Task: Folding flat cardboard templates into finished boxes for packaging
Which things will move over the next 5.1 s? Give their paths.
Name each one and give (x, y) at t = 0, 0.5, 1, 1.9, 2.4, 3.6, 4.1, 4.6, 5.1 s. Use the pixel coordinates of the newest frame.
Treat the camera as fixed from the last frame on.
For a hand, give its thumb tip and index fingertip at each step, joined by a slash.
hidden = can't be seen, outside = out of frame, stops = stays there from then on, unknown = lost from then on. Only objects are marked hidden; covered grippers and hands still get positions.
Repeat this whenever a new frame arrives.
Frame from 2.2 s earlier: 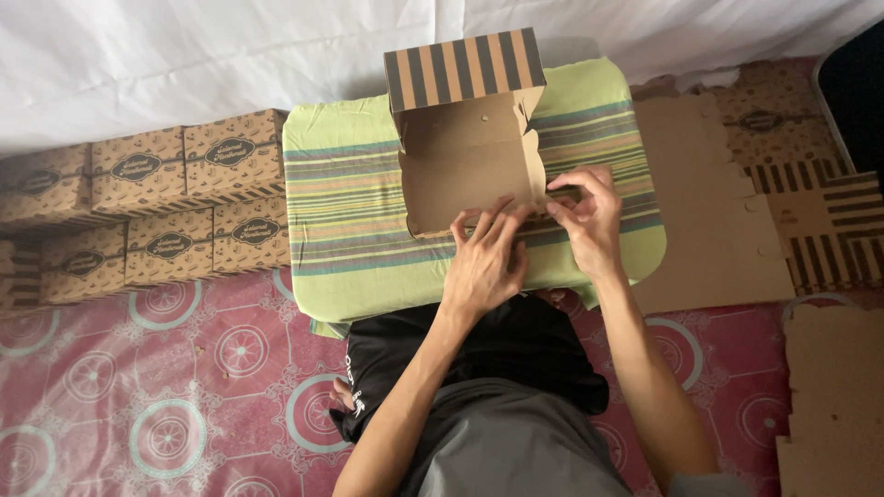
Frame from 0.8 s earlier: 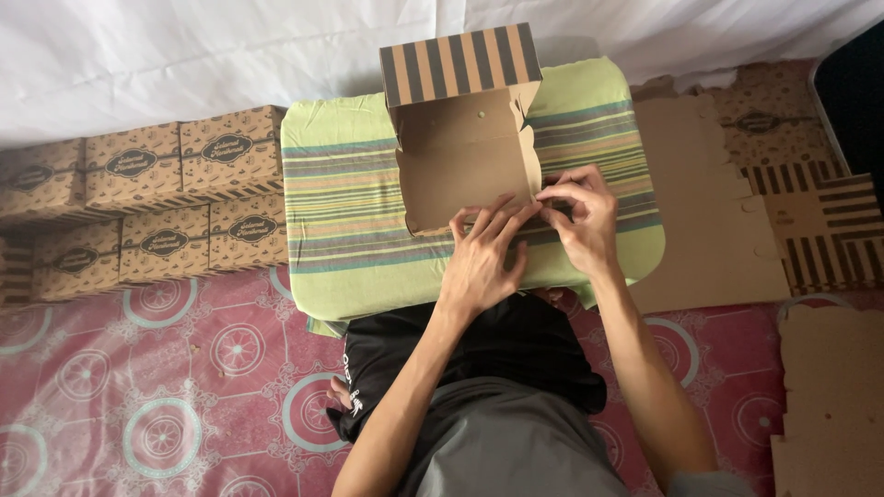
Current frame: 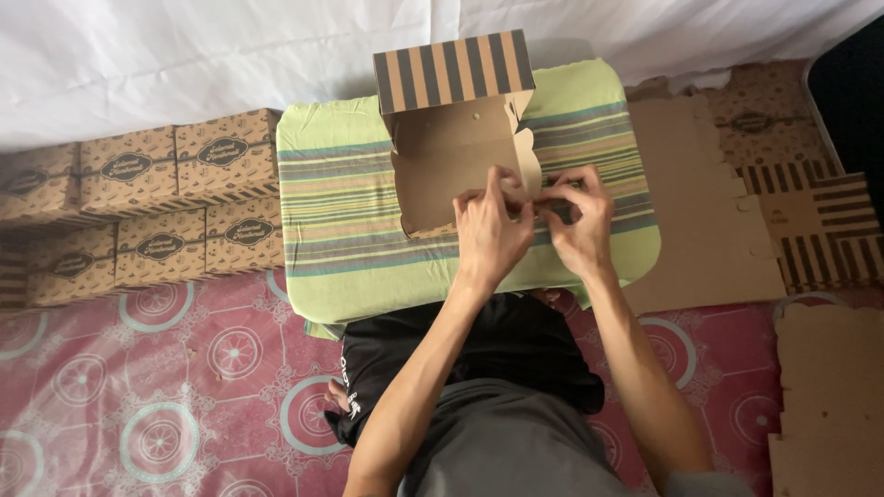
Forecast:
printed brown cardboard box: (457, 138) (457, 140) (459, 136) (457, 133) (463, 132) (466, 129) (447, 132) (453, 157) (450, 157)
left hand: (528, 211)/(516, 187) (528, 209)/(513, 183) (520, 207)/(516, 165) (461, 211)/(471, 184) (413, 230)/(421, 236) (361, 201)/(344, 169) (387, 207)/(366, 174) (386, 205)/(367, 177) (388, 209)/(381, 179)
right hand: (540, 210)/(537, 202) (539, 211)/(539, 203) (536, 205)/(532, 190) (533, 201)/(525, 209) (542, 202)/(537, 189) (583, 107)/(580, 50) (538, 68)/(530, 20) (536, 166)/(519, 136) (512, 201)/(511, 160)

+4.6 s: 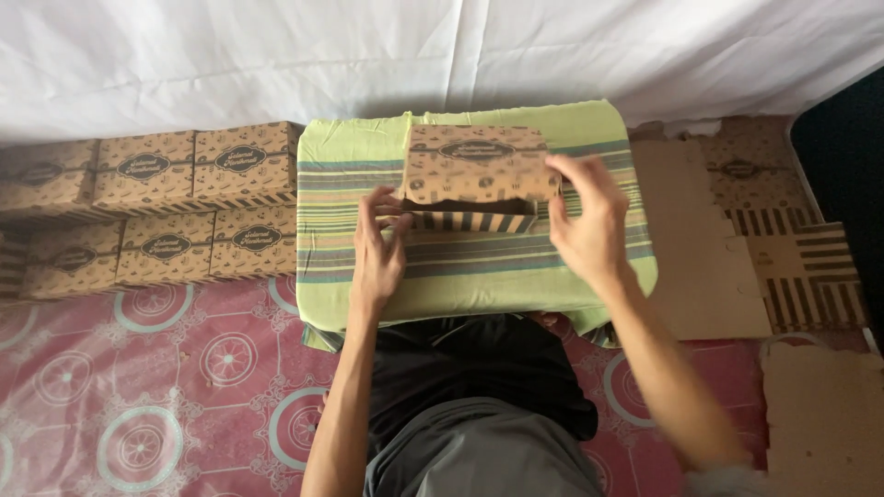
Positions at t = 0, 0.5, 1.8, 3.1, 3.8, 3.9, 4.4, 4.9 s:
printed brown cardboard box: (478, 174) (479, 170) (495, 182) (501, 157) (114, 222) (96, 244) (71, 264) (46, 259)
left hand: (409, 214)/(394, 185) (411, 217)/(409, 189) (438, 230)/(425, 234) (537, 222)/(444, 185) (154, 235)/(116, 241) (128, 249)/(95, 257) (114, 283)/(111, 278) (141, 277)/(111, 270)
right hand: (554, 188)/(542, 159) (530, 219)/(532, 180) (528, 221)/(582, 151) (532, 213)/(577, 159) (520, 217)/(515, 204) stops

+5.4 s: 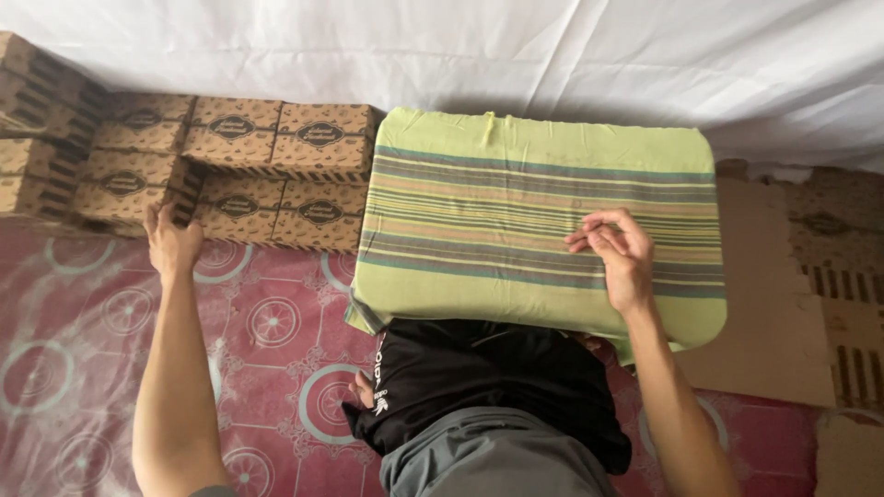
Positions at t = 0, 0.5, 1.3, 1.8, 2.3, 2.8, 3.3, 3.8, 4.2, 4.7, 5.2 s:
printed brown cardboard box: (134, 188) (237, 165) stops
left hand: (193, 228)/(170, 207) (418, 199)/(406, 160) (431, 193)/(414, 164) (427, 194)/(409, 163) (429, 191)/(412, 164) (429, 193)/(412, 166) (432, 189)/(399, 164) (435, 191)/(398, 168) (427, 190)/(394, 170) (421, 191)/(391, 172) (420, 192)/(393, 171)
right hand: (591, 237)/(586, 223) (627, 225)/(632, 215) (582, 237)/(588, 176) (758, 294)/(765, 271) (678, 307)/(696, 289) (659, 318)/(690, 303) (652, 316)/(693, 284) (695, 330)/(696, 301) (689, 323)/(695, 303) (681, 314)/(691, 305) (729, 327)/(728, 312)

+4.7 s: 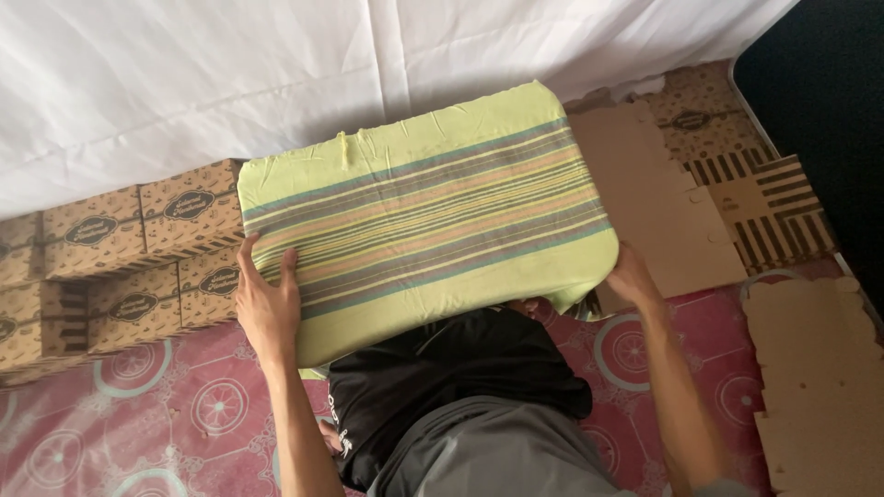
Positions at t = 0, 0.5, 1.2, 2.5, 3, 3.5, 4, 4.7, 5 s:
cardboard box template with striped flaps: (637, 203) (633, 208) (626, 211) (424, 207) (430, 211) (431, 208) (431, 203) stops
left hand: (291, 247)/(256, 237) (288, 248)/(256, 236) (288, 250)/(255, 238) (291, 246)/(258, 233) (323, 276)/(312, 244) (358, 288)/(344, 238) (419, 243)/(403, 205) (481, 277)/(447, 206) (483, 275)/(451, 205)
right hand: (591, 259)/(599, 247) (635, 253)/(631, 240) (661, 231)/(670, 227) (356, 290)/(346, 260) (579, 241)/(560, 218) (549, 226)/(532, 208) (489, 234)/(478, 196) (473, 234)/(462, 191) (472, 234)/(461, 195)

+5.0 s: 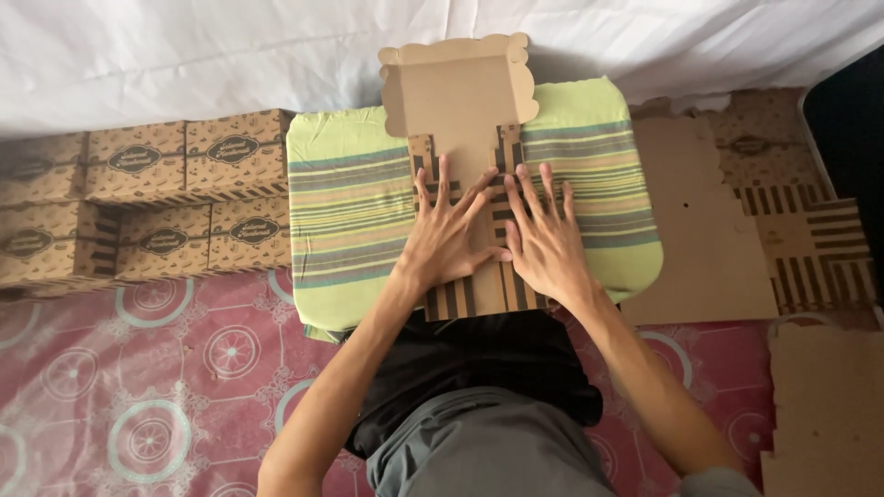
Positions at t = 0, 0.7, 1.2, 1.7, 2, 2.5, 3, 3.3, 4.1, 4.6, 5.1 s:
left hand: (515, 266)/(495, 190) (515, 261)/(492, 196) (514, 262)/(493, 197) (512, 261)/(494, 197) (434, 209)/(450, 163) (426, 200)/(420, 165) (433, 248)/(421, 212) (430, 180)/(420, 148) (422, 216)/(419, 173) (442, 264)/(425, 221) (439, 191)/(425, 154)
right hand: (511, 223)/(506, 181) (514, 228)/(507, 191) (521, 228)/(514, 192) (508, 166)/(498, 143) (476, 186)/(471, 164) (447, 267)/(435, 178) (443, 266)/(433, 172) (444, 267)/(436, 173) (445, 278)/(435, 175) stops

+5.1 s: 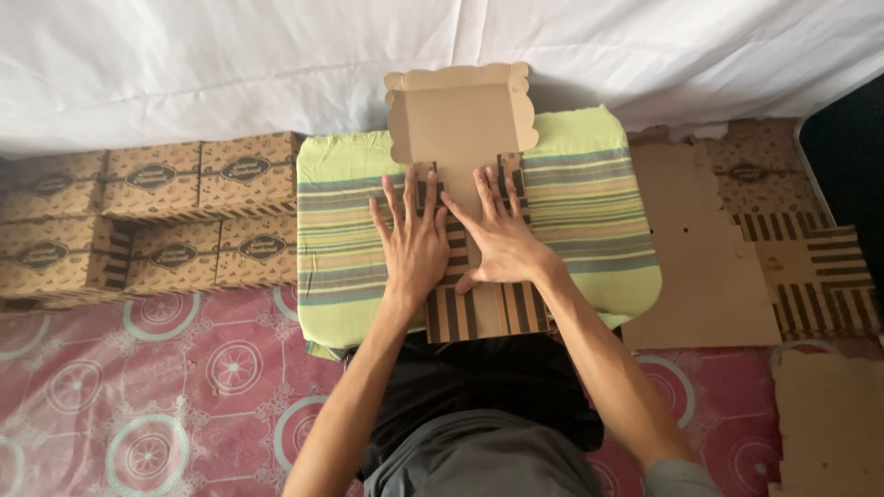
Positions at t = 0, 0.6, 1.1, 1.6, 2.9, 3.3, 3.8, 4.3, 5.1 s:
cardboard box template with striped flaps: (471, 203) (476, 208) (479, 221) (467, 151) (461, 157) (460, 143) stops
left hand: (446, 211)/(434, 175) (463, 256)/(439, 198) (395, 277)/(405, 205) (390, 242)/(400, 182) (399, 271)/(393, 260) (399, 221)/(372, 193) (388, 225)/(395, 225) (461, 254)/(474, 205) (370, 232)/(362, 195)
right hand: (455, 296)/(443, 195) (520, 215)/(521, 181) (571, 213)/(566, 193) (559, 180)/(555, 160) (554, 243)/(558, 237) (554, 206)/(554, 179) (401, 267)/(405, 223) (532, 225)/(532, 190) (380, 287)/(373, 239)

